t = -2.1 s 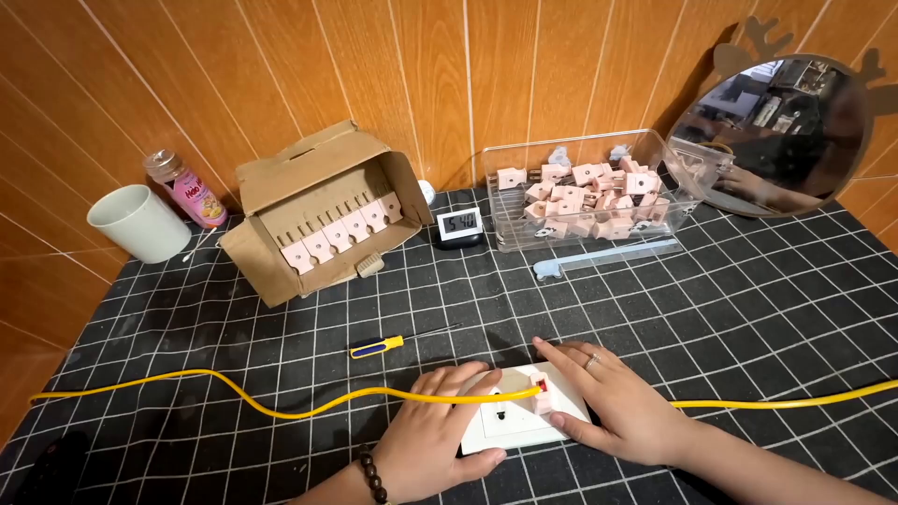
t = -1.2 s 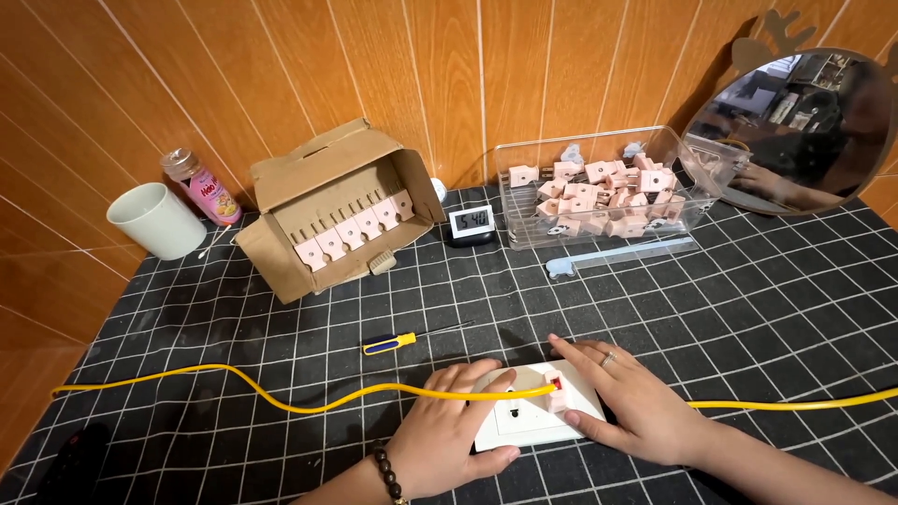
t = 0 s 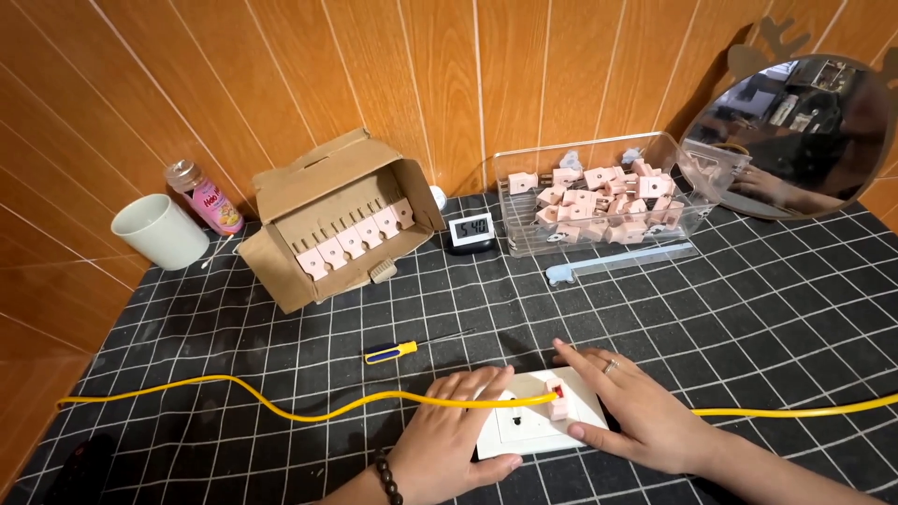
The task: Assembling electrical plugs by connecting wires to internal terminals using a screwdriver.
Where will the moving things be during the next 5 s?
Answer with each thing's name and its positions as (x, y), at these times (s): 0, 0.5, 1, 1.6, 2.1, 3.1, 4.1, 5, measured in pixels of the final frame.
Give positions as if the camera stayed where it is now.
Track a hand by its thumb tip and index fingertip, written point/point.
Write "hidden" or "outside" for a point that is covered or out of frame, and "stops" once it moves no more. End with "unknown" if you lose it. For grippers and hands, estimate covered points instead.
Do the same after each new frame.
white power socket strip: (539, 412) (537, 412) (539, 413) (540, 413) (540, 413) (533, 439) (540, 417) (539, 417)
pink plug shell front half: (557, 403) (557, 403) (557, 403) (557, 403) (557, 403) (510, 452) (513, 410) (512, 413)
yellow cable with plug prongs: (306, 418) (306, 418) (306, 418) (306, 418) (306, 418) (268, 467) (275, 410) (272, 425)
left hand: (517, 459)/(509, 371) (515, 460)/(506, 366) (515, 460)/(500, 365) (517, 460)/(504, 365) (516, 461)/(513, 376) (534, 478)/(524, 431) (497, 435)/(505, 442) (514, 462)/(509, 376)
right hand: (567, 429)/(559, 342) (565, 434)/(556, 342) (566, 457)/(557, 346) (565, 459)/(555, 350) (566, 457)/(562, 341) (561, 496)/(555, 379) (572, 464)/(557, 357) (568, 464)/(554, 357)

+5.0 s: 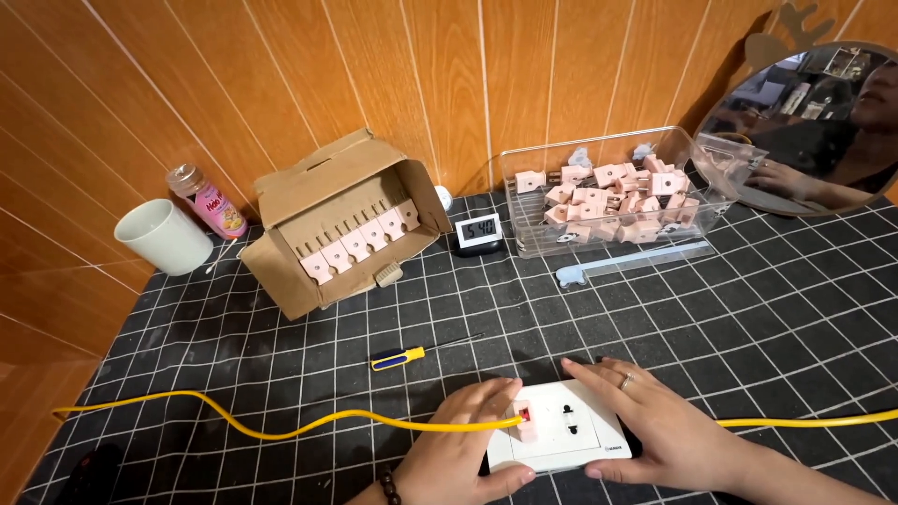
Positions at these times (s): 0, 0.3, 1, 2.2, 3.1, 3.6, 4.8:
pink plug shell front half: (525, 424) (525, 424) (525, 424) (525, 424) (525, 424) (525, 424) (493, 410)
yellow cable with plug prongs: (278, 436) (278, 436) (278, 436) (278, 436) (278, 436) (278, 436) (246, 430)
left hand: (528, 474)/(520, 383) (531, 470)/(514, 374) (532, 471)/(525, 388) (527, 472)/(514, 384) (528, 475)/(519, 380) (527, 476)/(524, 393) (482, 413)/(495, 391)

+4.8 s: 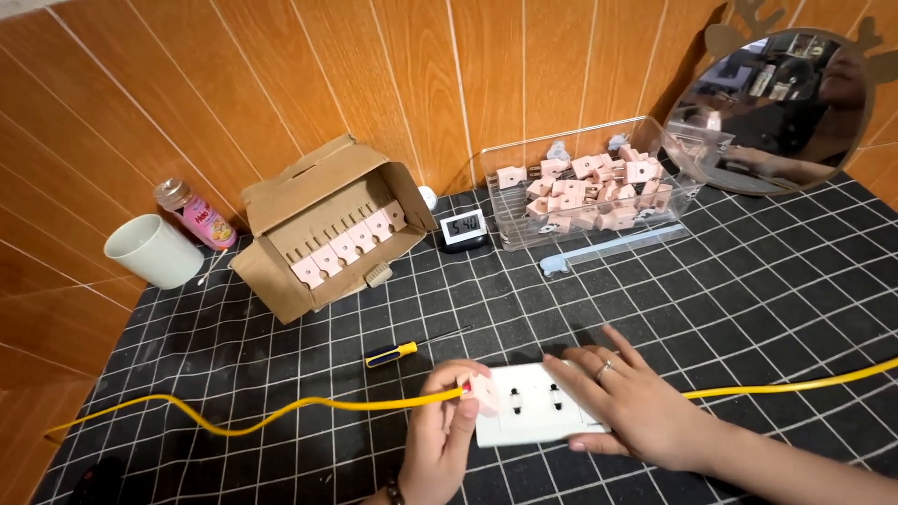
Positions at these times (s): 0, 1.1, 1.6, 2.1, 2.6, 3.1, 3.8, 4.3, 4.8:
white power socket strip: (537, 403) (712, 265) stops
pink plug shell front half: (481, 393) (544, 389) (583, 367) (574, 355) (567, 356) (561, 356) (560, 360) stops
yellow cable with plug prongs: (246, 431) (290, 407) (323, 410) stops
yellow and blue screwdriver: (406, 349) (406, 349) (406, 349) (412, 349) (471, 386) (491, 386) (481, 388) stops
left hand: (470, 395)/(482, 376) (475, 416)/(523, 407) (470, 424)/(475, 423) (400, 366)/(419, 333) (483, 401)/(492, 373) (487, 401)/(497, 375) (476, 391)/(485, 380) stops
right hand: (566, 445)/(548, 357) (553, 386)/(526, 402) (585, 375)/(575, 355) (579, 361)/(547, 329) (575, 363)/(542, 324) (568, 364)/(540, 326) (567, 367)/(537, 336) (565, 368)/(533, 343) (564, 369)/(532, 345)

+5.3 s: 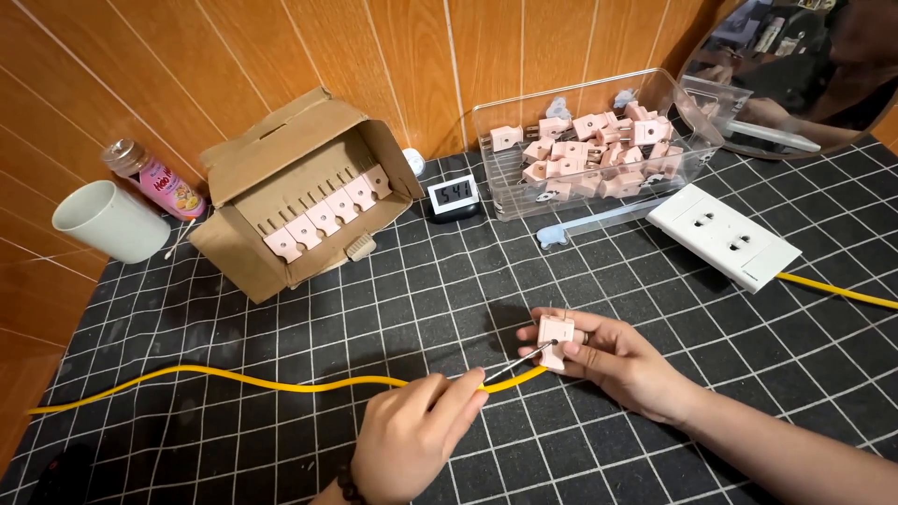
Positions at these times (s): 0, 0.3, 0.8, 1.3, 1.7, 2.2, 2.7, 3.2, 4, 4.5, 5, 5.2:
yellow and blue screwdriver: (474, 382) (474, 380) (467, 378) (459, 374) (458, 377) (454, 380) (453, 379) (451, 371) (461, 372) (458, 376) stops
round mirror with antlers: (793, 72) (793, 72) (793, 72) (793, 72) (793, 72) (793, 72) (793, 72) (793, 72) (793, 72) (771, 63) (780, 64) (782, 65)
left hand: (482, 393)/(477, 379) (480, 391)/(477, 375) (469, 392)/(477, 363) (447, 368)/(466, 366) (451, 375)/(464, 366) (448, 377)/(460, 359) (446, 379)/(462, 360) (465, 386)/(465, 356) (463, 377)/(468, 361) stops
right hand: (564, 348)/(531, 313) (567, 344)/(530, 311) (566, 340)/(535, 312) (558, 353)/(536, 310) (560, 355)/(536, 315) (566, 349)/(542, 313) (568, 357)/(548, 318) (567, 355)/(547, 316) (542, 345)/(549, 375) (825, 111)/(823, 120) (810, 138)/(830, 101) (810, 149)/(815, 128)

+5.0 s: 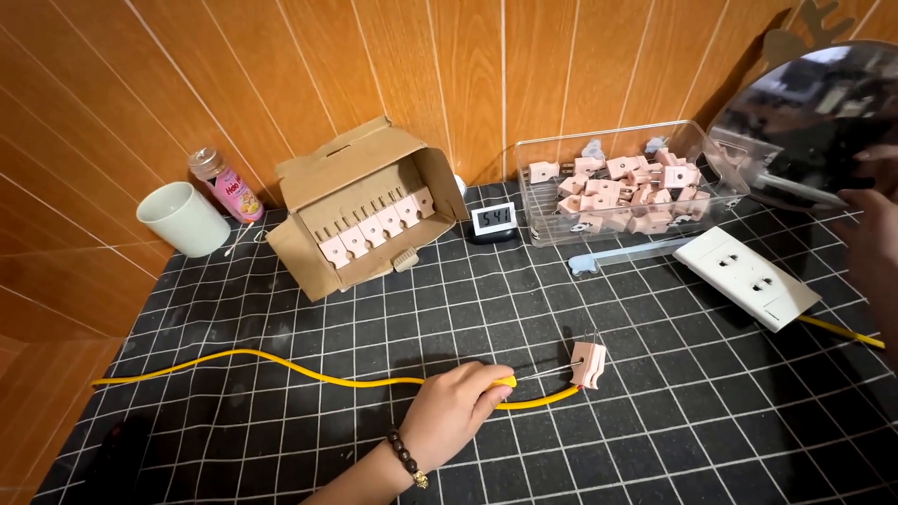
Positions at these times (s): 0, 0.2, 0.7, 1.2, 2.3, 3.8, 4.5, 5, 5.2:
pink plug shell front half: (585, 365) (585, 365) (585, 365) (585, 365) (585, 365) (573, 339) stops
yellow and blue screwdriver: (507, 380) (507, 380) (507, 382) (507, 383) (505, 381) (489, 364) (500, 372) (495, 368) (494, 362)
left hand: (505, 388)/(510, 376) (506, 387)/(511, 375) (505, 388)/(511, 379) (503, 389)/(509, 382) (504, 389)/(510, 375) (488, 371)/(500, 355) (496, 377)/(508, 362) (499, 380)/(502, 353) (482, 370)/(496, 354)
right hand: (840, 194)/(859, 161) (840, 204)/(845, 185) (865, 202)/(863, 184) (849, 201)/(853, 198) (831, 216)/(864, 183) (588, 353)/(559, 310) (589, 344)/(562, 309) (583, 350)/(568, 307) (585, 350)/(570, 306)

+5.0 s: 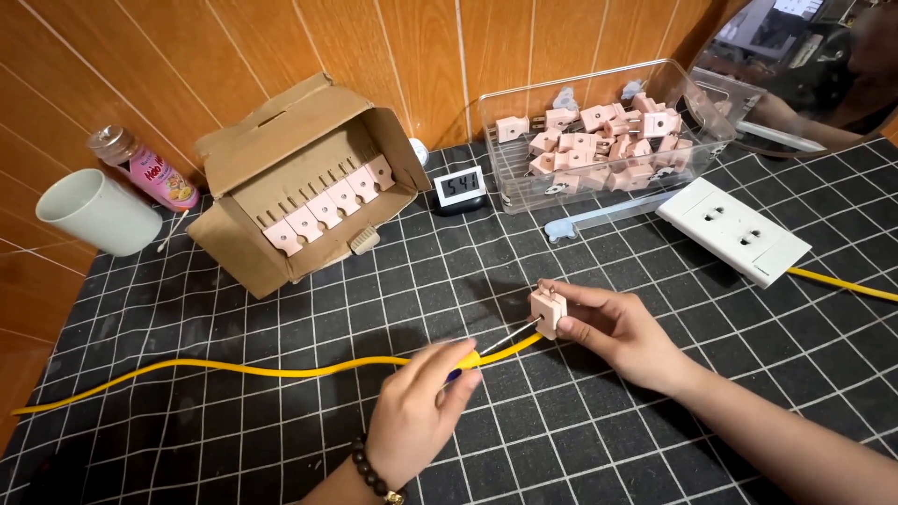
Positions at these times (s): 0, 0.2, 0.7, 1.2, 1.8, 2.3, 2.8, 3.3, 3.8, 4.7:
pink plug shell front half: (546, 314) (548, 313) (545, 317) (545, 315) (556, 321) (549, 329) (548, 304) (595, 282) stops
pink plug shell back half: (558, 310) (562, 309) (558, 314) (558, 313) (578, 315) (575, 344) (584, 326) (616, 306) (649, 285) (649, 285)
yellow and blue screwdriver: (467, 361) (466, 352) (461, 354) (462, 354) (472, 366) (477, 422) (482, 436) (482, 428) (483, 430) (470, 365)
left hand: (473, 374)/(474, 343) (453, 363)/(468, 343) (457, 363)/(459, 340) (461, 363)/(469, 341) (462, 366)/(467, 354) (502, 392)/(489, 375) (497, 392)/(493, 389) (487, 387)/(489, 389) (500, 405)/(498, 369) (472, 374)/(474, 349)
right hand: (562, 328)/(545, 281) (565, 328)/(547, 280) (561, 334)/(546, 285) (561, 332)/(546, 284) (557, 329)/(555, 299) (559, 317)/(539, 325) (575, 299)/(543, 304) (599, 286)/(609, 259) (567, 332)/(554, 323) (572, 323)/(561, 315)

